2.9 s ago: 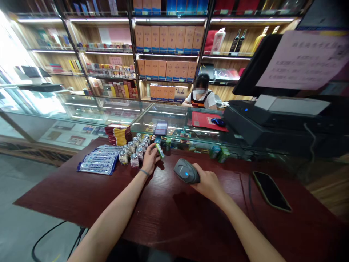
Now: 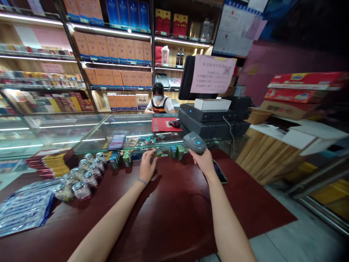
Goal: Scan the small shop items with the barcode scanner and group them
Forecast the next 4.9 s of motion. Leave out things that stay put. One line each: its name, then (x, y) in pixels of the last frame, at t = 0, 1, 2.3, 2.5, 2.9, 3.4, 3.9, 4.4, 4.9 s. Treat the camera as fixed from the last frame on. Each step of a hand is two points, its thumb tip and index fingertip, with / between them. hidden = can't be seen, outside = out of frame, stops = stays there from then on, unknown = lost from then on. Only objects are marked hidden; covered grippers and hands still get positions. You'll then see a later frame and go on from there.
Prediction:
gray barcode scanner: (195, 143) (202, 142) (150, 183) (142, 190) (147, 179) (151, 172) (153, 170) (153, 170) (169, 154)
green gum pack: (173, 153) (181, 160) (120, 171) (120, 171) (119, 171) (122, 167) (125, 163) stops
left hand: (156, 158)/(156, 150) (181, 162)/(181, 159) (117, 165)/(120, 160) (117, 165)/(120, 161) (119, 168)/(117, 160) (127, 169)/(121, 164) (129, 165)/(124, 162) (131, 165)/(123, 160) (144, 164)/(137, 157)

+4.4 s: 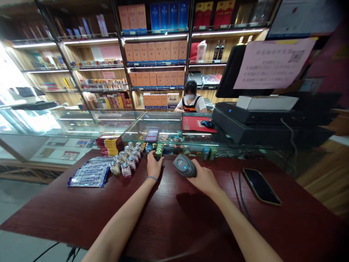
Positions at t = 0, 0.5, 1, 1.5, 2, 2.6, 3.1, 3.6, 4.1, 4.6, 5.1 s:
gray barcode scanner: (184, 167) (202, 154) (234, 149) (236, 149) (222, 151) (195, 168) (171, 183) (172, 182) (175, 178) (178, 175) (179, 174)
blue gum pack: hidden hidden (205, 152) (206, 152) (189, 156) (149, 160) (149, 161) (148, 161) (145, 158) (147, 156) (148, 155)
left hand: (163, 157)/(157, 152) (176, 159)/(170, 151) (208, 157)/(200, 147) (208, 156)/(204, 149) (193, 161)/(187, 152) (148, 160)/(148, 154) (147, 160)/(149, 154) (147, 159)/(148, 155) (148, 161)/(144, 156) (149, 159)/(145, 155) (149, 158)/(146, 153)
right hand: (187, 175)/(189, 166) (202, 162)/(205, 154) (229, 155)/(232, 151) (231, 155)/(234, 151) (218, 157)/(221, 152) unknown

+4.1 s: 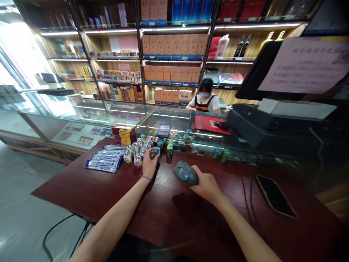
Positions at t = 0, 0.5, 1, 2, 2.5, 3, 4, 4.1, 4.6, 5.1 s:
gray barcode scanner: (185, 174) (189, 172) (189, 171) (208, 157) (262, 154) (246, 155) (219, 157) (209, 158) (183, 177) (183, 181)
green gum pack: hidden hidden hidden hidden (228, 156) (228, 158) (172, 162) (164, 160) (160, 159) (161, 160)
left hand: (159, 154)/(155, 149) (159, 152)/(156, 148) (160, 151)/(157, 147) (168, 151)/(165, 145) (214, 158)/(211, 148) (228, 162)/(228, 152) (172, 160)/(172, 152) (164, 158)/(164, 150) (160, 156)/(160, 149) (161, 156)/(161, 149)
right hand: (189, 182)/(189, 173) (192, 180)/(192, 170) (192, 179)/(192, 170) (207, 167)/(209, 157) (253, 158)/(255, 161) unknown

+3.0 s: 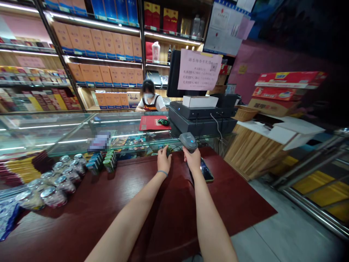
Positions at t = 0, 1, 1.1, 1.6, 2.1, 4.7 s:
gray barcode scanner: (177, 146) (157, 154) (149, 158) (123, 191) (123, 195) (145, 161)
green gum pack: (168, 151) (106, 179) (95, 182) (89, 182) (92, 182) (107, 169)
left hand: (170, 155)/(168, 146) (107, 177)/(108, 166) (95, 178)/(98, 167) (88, 178)/(92, 167) (89, 177)/(94, 168) (108, 171)/(97, 167)

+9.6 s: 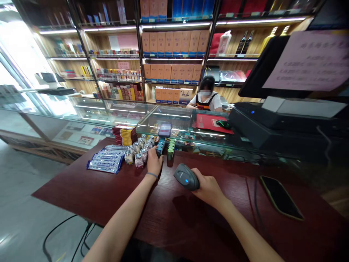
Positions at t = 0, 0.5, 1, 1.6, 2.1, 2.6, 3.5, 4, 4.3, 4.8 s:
gray barcode scanner: (187, 177) (195, 168) (252, 152) (293, 158) (266, 156) (243, 153) (180, 184) (182, 184) (185, 178) (193, 169)
green gum pack: hidden hidden (234, 155) (232, 154) (229, 154) (189, 168) (161, 160) (161, 160) (163, 160) (166, 160)
left hand: (161, 155)/(158, 146) (162, 154)/(160, 148) (202, 157)/(202, 150) (231, 158)/(231, 149) (230, 157)/(227, 152) (187, 168)/(185, 161) (162, 158)/(161, 150) (162, 157)/(161, 150) (163, 157)/(161, 152) (167, 163)/(164, 161)
right hand: (193, 186)/(189, 175) (198, 177)/(198, 167) (243, 157)/(247, 155) (278, 160)/(280, 166) unknown

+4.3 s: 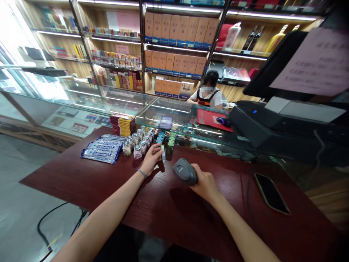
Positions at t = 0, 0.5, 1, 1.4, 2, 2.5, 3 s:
gray barcode scanner: (185, 172) (193, 164) (196, 162) (196, 162) (206, 158) (215, 169) (209, 163)
green gum pack: (163, 153) (166, 153) (170, 150) stops
left hand: (163, 150)/(161, 145) (167, 156)/(164, 154) (171, 153)/(170, 150) (171, 153)/(170, 149) (168, 150)/(166, 147) (173, 163)/(174, 162) (171, 153)/(167, 144)
right hand: (191, 180)/(188, 168) (194, 171)/(197, 162) (198, 170)/(200, 161) (197, 170)/(200, 161) (204, 165)/(208, 160) (209, 173)/(214, 169) (205, 169)/(209, 162)

